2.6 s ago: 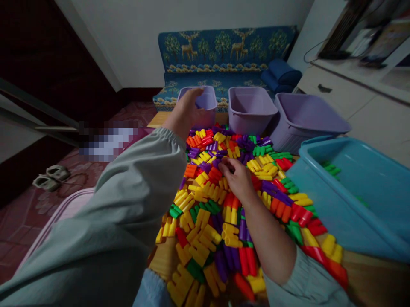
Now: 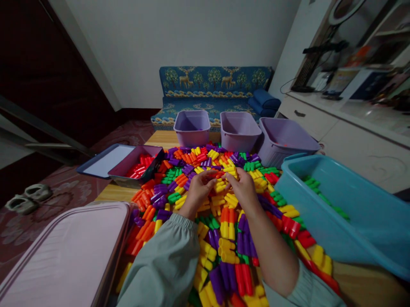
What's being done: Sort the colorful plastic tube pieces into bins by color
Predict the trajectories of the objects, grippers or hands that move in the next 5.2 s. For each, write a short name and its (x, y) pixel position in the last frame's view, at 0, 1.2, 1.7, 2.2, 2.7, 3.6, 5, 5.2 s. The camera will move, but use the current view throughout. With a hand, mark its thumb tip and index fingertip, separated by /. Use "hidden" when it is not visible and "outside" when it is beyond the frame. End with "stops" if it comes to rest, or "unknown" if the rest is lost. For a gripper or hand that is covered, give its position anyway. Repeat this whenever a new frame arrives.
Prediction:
bunch of green tube pieces: hidden hidden hidden hidden hidden (249, 167) (234, 161) (219, 170)
left hand: (220, 180)/(218, 173) (218, 178)/(214, 171) (218, 176)/(212, 171) (216, 174)/(213, 170) (211, 171)/(213, 169) (211, 176)/(209, 171) (212, 174)/(211, 170) (215, 172)/(213, 164)
right hand: (225, 174)/(224, 173) (222, 172)/(220, 172) (218, 175)/(218, 175) (217, 177)/(216, 175) (221, 172)/(223, 173) (252, 168)/(257, 162) (235, 163)/(233, 161) (221, 170)/(220, 169)

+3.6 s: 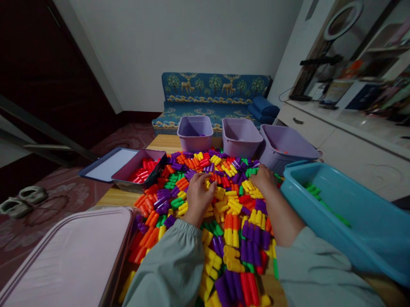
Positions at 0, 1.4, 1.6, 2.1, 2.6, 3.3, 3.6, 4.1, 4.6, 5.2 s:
bunch of green tube pieces: (250, 172) (236, 167) (223, 175) (221, 178) (222, 180) (308, 168) (312, 170) hidden hidden hidden
left hand: (215, 181)/(212, 176) (215, 180)/(214, 175) (218, 178)/(216, 170) (213, 176)/(214, 174) (216, 177)/(217, 175) (211, 178)/(214, 174) (208, 179)/(212, 175) (212, 183)/(213, 178) (214, 200)/(220, 187) (216, 182)/(215, 179)
right hand: (254, 174)/(258, 168) (238, 169)/(235, 166) (225, 176)/(223, 175) (221, 181)/(220, 176) (218, 185)/(218, 175) (306, 165)/(300, 167) (314, 170)/(310, 168) (288, 160)/(282, 162) (230, 211)/(225, 189) (215, 190)/(215, 175)

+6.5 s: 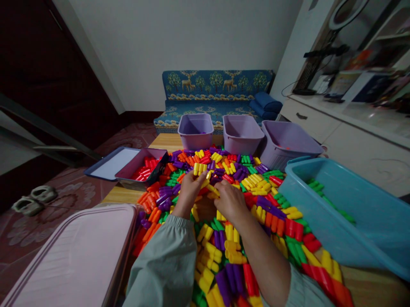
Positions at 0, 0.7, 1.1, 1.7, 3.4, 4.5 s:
bunch of yellow tube pieces: (201, 171) (218, 175) (217, 173) (215, 172) (223, 172) (222, 173)
left hand: (210, 172)/(207, 174) (227, 185)/(224, 183) (224, 178)/(225, 175) (221, 177)/(221, 177) unknown
right hand: (218, 197)/(216, 190) (219, 177)/(221, 171) (219, 181)/(217, 170) (218, 180)/(217, 175) (227, 173)/(228, 173) (224, 172)/(225, 168)

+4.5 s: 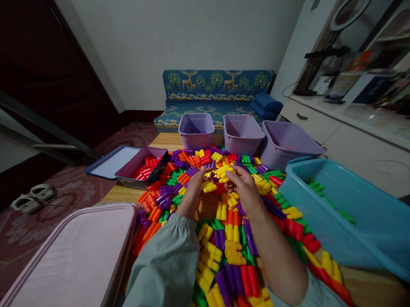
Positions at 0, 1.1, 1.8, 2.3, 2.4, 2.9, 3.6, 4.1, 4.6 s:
bunch of yellow tube pieces: (222, 173) (223, 171) (225, 174) (226, 173) (225, 173) (240, 140) (242, 132) stops
left hand: (207, 166)/(214, 170) (213, 193)/(218, 174) (210, 178)/(209, 172) (211, 180)/(212, 167) stops
right hand: (225, 171)/(226, 168) (228, 170)/(230, 171) (224, 175)/(227, 173) (224, 174)/(228, 172) (225, 174)/(228, 172) (243, 137)/(243, 138) (242, 131)/(246, 127) (244, 130)/(244, 129) (250, 125)/(244, 125)

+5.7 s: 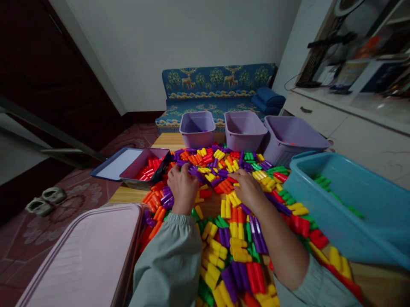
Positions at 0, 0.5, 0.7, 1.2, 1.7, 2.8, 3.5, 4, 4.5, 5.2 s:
red tube pieces: (232, 181) (233, 183) (233, 182) (233, 182) (235, 177) (230, 174) (233, 178) (230, 179) (234, 180) (246, 176)
yellow tube piece: hidden hidden hidden hidden (205, 178) (213, 175) (214, 175) (214, 176) (219, 176) hidden
left hand: (191, 176)/(189, 165) (202, 180)/(204, 173) (209, 186)/(212, 182) (206, 198)/(209, 185) (210, 182)/(211, 178) (222, 174)/(215, 170) (229, 178)/(221, 172) (228, 176)/(217, 176) (232, 181)/(226, 178) (209, 173)/(204, 162)
right hand: (238, 185)/(228, 174) (233, 186)/(231, 180) (232, 185)/(231, 179) (232, 185)/(231, 179) (232, 176)/(230, 176) (227, 173)/(227, 169) (223, 176)/(225, 180) (225, 176)/(232, 181) (223, 183)/(222, 179) (231, 172)/(237, 166)

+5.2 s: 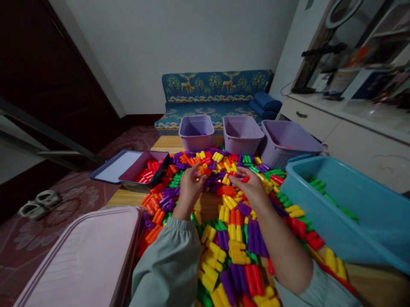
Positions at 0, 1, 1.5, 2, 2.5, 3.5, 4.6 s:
bunch of orange tube pieces: hidden hidden hidden (229, 182) (228, 182) (218, 176) (255, 159)
left hand: (208, 176)/(203, 165) (216, 193)/(224, 188) (218, 193)/(223, 184) (201, 180)/(205, 166) (203, 184)/(206, 181) (216, 174)/(215, 181) (221, 188)/(220, 179)
right hand: (229, 175)/(235, 169) (232, 192)/(224, 183) (227, 193)/(224, 183) (226, 184)/(228, 183) (225, 185)/(226, 183) (222, 180)/(219, 175) (258, 153)/(260, 158)

